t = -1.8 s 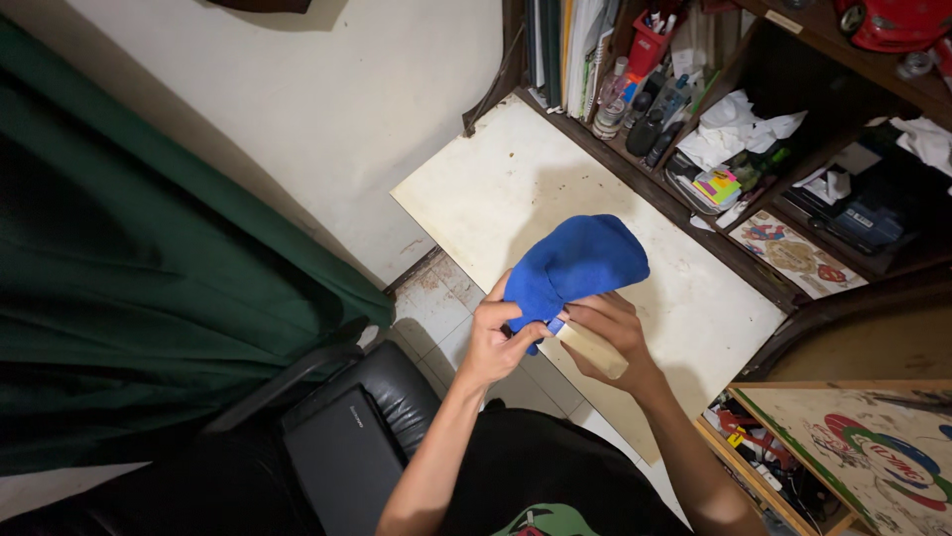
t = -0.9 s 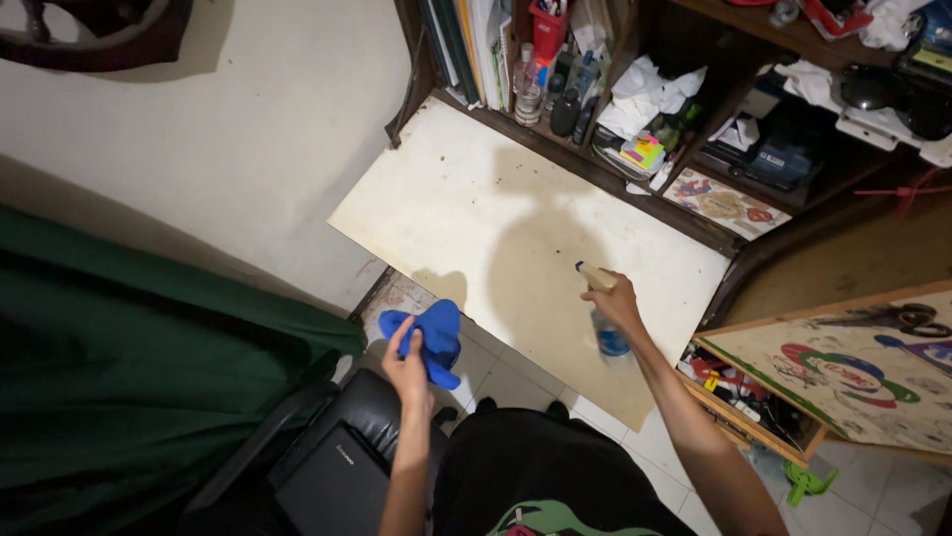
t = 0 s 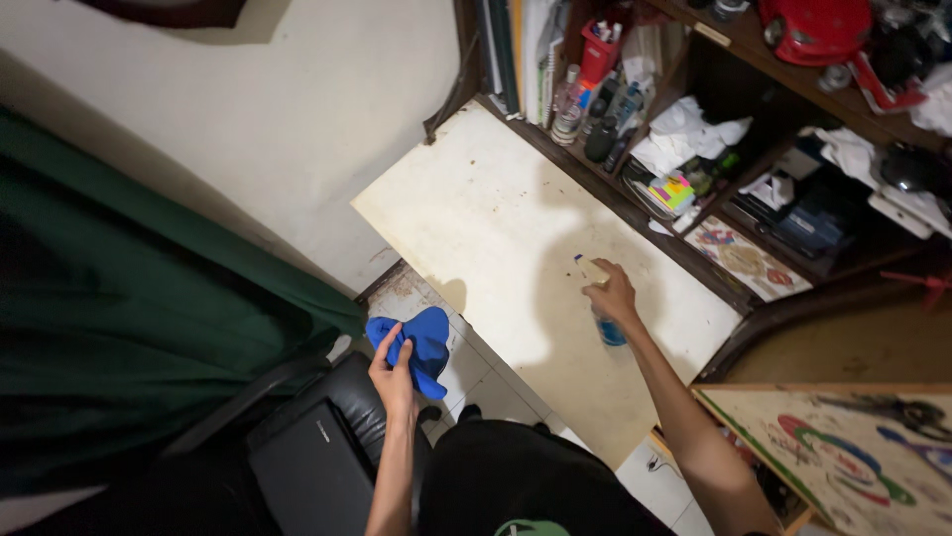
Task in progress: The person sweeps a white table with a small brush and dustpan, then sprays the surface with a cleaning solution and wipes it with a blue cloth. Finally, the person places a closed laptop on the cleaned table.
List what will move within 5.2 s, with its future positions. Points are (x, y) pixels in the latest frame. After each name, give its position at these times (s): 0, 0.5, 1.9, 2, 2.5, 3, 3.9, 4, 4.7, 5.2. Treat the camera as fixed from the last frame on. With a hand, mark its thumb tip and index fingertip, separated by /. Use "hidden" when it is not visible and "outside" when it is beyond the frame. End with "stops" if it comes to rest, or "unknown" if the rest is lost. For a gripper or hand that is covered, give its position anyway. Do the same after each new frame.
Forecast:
blue cloth: (419, 345) (401, 332) (356, 225) (373, 229) (484, 289) (499, 345) (476, 454) (486, 458) (568, 458) (572, 452)
spray bottle with blue label: (605, 316) (535, 271) (550, 218) (568, 229) (679, 330) (676, 379) (618, 431) (631, 436) (714, 459) (696, 432)
left hand: (408, 340)/(400, 324) (387, 328)/(378, 313) (346, 218)/(342, 198) (364, 222)/(361, 201) (474, 280)/(473, 259) (488, 336)/(483, 313) (463, 449)/(456, 421) (473, 451)/(467, 424) (558, 451)/(553, 420) (559, 447)/(551, 417)
right hand: (587, 289)/(597, 262) (512, 253)/(514, 229) (532, 182)/(538, 171) (558, 199)/(567, 190) (669, 298)/(684, 284) (667, 340)/(682, 323) (614, 391)/(612, 393) (642, 393)/(632, 400) (720, 395)/(710, 409) (680, 383)/(678, 377)

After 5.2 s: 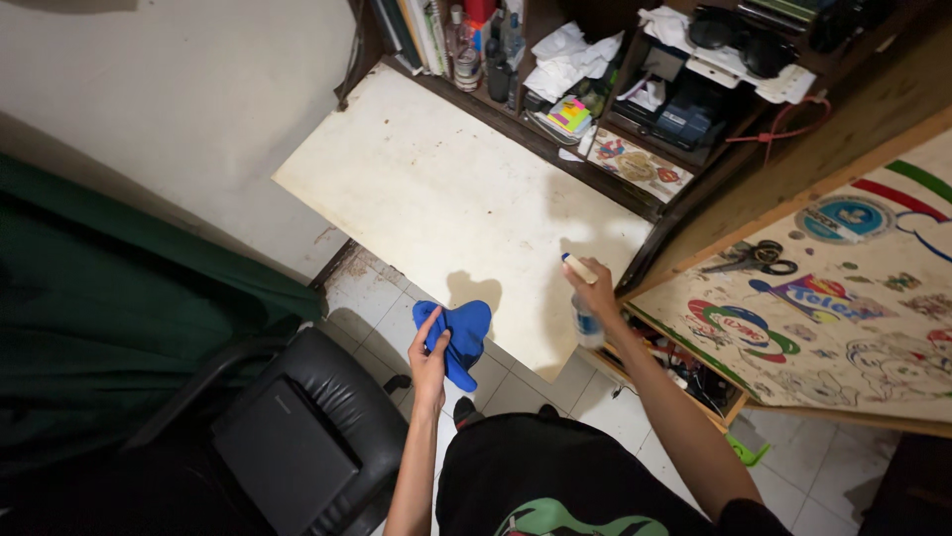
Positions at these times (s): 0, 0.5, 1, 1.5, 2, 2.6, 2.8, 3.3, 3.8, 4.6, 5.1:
blue cloth: (461, 337) (436, 348) (436, 350) (442, 356) (447, 360) (446, 359) (432, 348) (354, 292) (290, 248) (353, 236) (486, 282)
spray bottle with blue label: (586, 311) (555, 310) (562, 314) (571, 321) (571, 321) (576, 295) (565, 250) (475, 196) (415, 144) (517, 161) (615, 253)
left hand: (448, 333)/(440, 309) (421, 348)/(410, 327) (421, 349)/(410, 328) (429, 354)/(417, 333) (432, 361)/(419, 341) (432, 360)/(418, 340) (418, 351)/(404, 332) (339, 288)/(328, 271) (276, 244)/(268, 227) (341, 230)/(338, 211) (474, 280)/(474, 258)
right hand: (564, 268)/(569, 268) (519, 264)/(532, 259) (525, 276)/(532, 271) (534, 286)/(541, 283) (532, 282)/(539, 283) (540, 257)/(543, 256) (527, 218)/(534, 210) (434, 163)/(451, 149) (382, 107)/(400, 92) (503, 125)/(508, 118) (605, 222)/(610, 214)

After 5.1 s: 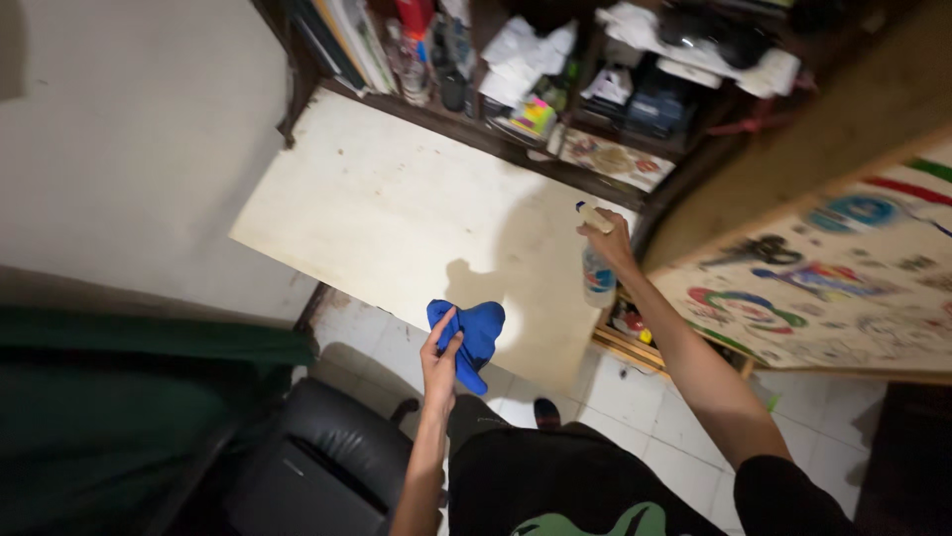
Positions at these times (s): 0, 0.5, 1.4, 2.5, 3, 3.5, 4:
blue cloth: (473, 337) (621, 395) (665, 409) (689, 402) (654, 361) (440, 402) (469, 434)
spray bottle with blue label: (598, 264) (715, 358) (754, 380) (760, 372) (777, 388) stops
left hand: (460, 338)/(454, 313) (605, 385)/(588, 345) (660, 407)/(650, 386) (683, 399)/(669, 371) (607, 369)/(618, 353) (413, 418)/(407, 388) (392, 464)/(374, 421)
right hand: (580, 233)/(583, 223) (718, 352)/(729, 344) (763, 382)/(768, 375) (773, 380)/(818, 379) (737, 366)/(722, 342) (486, 445)/(479, 433) (429, 378)/(427, 364)

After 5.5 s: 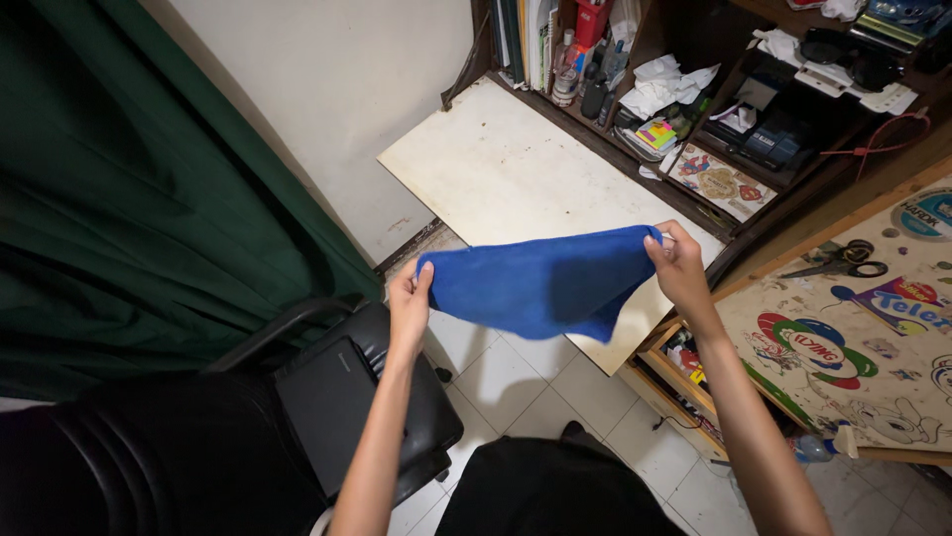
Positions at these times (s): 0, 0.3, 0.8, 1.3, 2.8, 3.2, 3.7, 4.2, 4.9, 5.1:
blue cloth: (541, 283) (541, 266) (533, 196) (522, 248) (489, 226) (540, 231) (632, 386) (573, 369) (568, 349) (596, 361)
left hand: (427, 265)/(441, 266) (450, 211)/(460, 213) (450, 236)/(458, 222) (466, 268)/(467, 264) (479, 236)/(479, 243) (539, 255)/(548, 241) (508, 292)/(516, 287) (479, 253)/(486, 257) (512, 238)/(518, 244) (509, 241)/(520, 238)
right hand: (647, 239)/(646, 241) (642, 201)/(638, 206) (629, 229)/(617, 217) (596, 280)/(585, 268) (483, 254)/(486, 245) (553, 261)/(545, 259) (587, 380)/(613, 384) (542, 346)/(568, 363) (540, 341)/(562, 343) (576, 333)/(593, 360)

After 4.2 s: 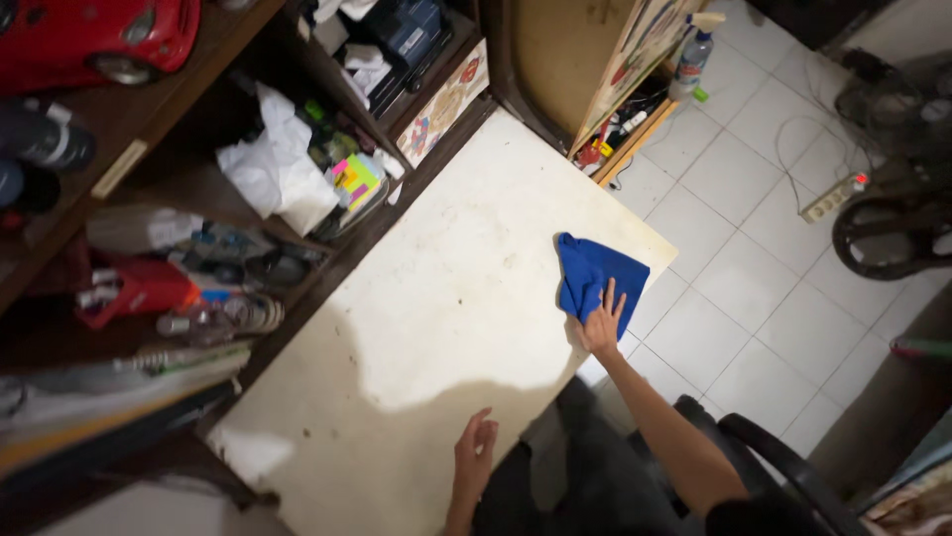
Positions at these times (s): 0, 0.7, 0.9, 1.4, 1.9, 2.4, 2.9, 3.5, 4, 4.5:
blue cloth: (599, 283) (590, 296) (594, 258) (562, 292) (447, 179) (589, 272) (471, 192) (514, 182) (568, 226) (711, 281)
left hand: (492, 426)/(490, 411) (466, 380)/(467, 368) (470, 385)/(459, 366) (416, 335)/(383, 311) (422, 345)/(393, 329) (430, 333)/(416, 311) (416, 345)/(400, 322) (415, 353)/(402, 331) (433, 362)/(425, 342) (458, 385)/(457, 368)
right hand: (573, 317)/(592, 288) (584, 329)/(583, 302) (559, 280)/(591, 261) (563, 324)/(577, 284) (444, 210)/(439, 169) (581, 301)/(587, 267) (461, 231)/(451, 189) (497, 203)/(500, 168) (571, 256)/(555, 227) (721, 285)/(722, 276)

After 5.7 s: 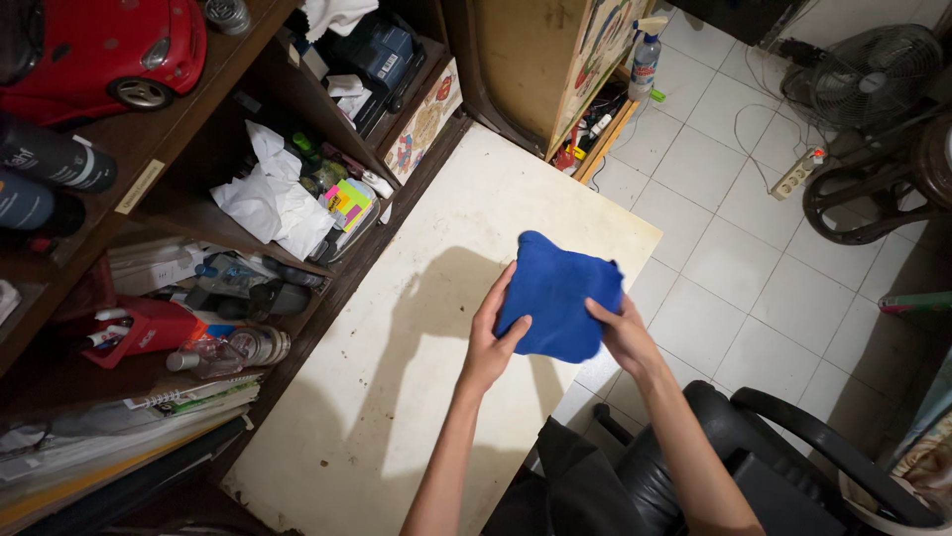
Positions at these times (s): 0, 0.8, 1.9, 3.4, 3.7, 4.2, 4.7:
blue cloth: (561, 301) (640, 249) (430, 228) (246, 495) outside (261, 445) outside
left hand: (530, 316)/(515, 264) (516, 368)/(513, 343) (412, 432)/(410, 416) outside outside outside outside
right hand: (585, 303)/(588, 282) (617, 277)/(624, 248) (424, 272)/(411, 249) (271, 526)/(239, 516) outside (278, 471)/(250, 460) outside

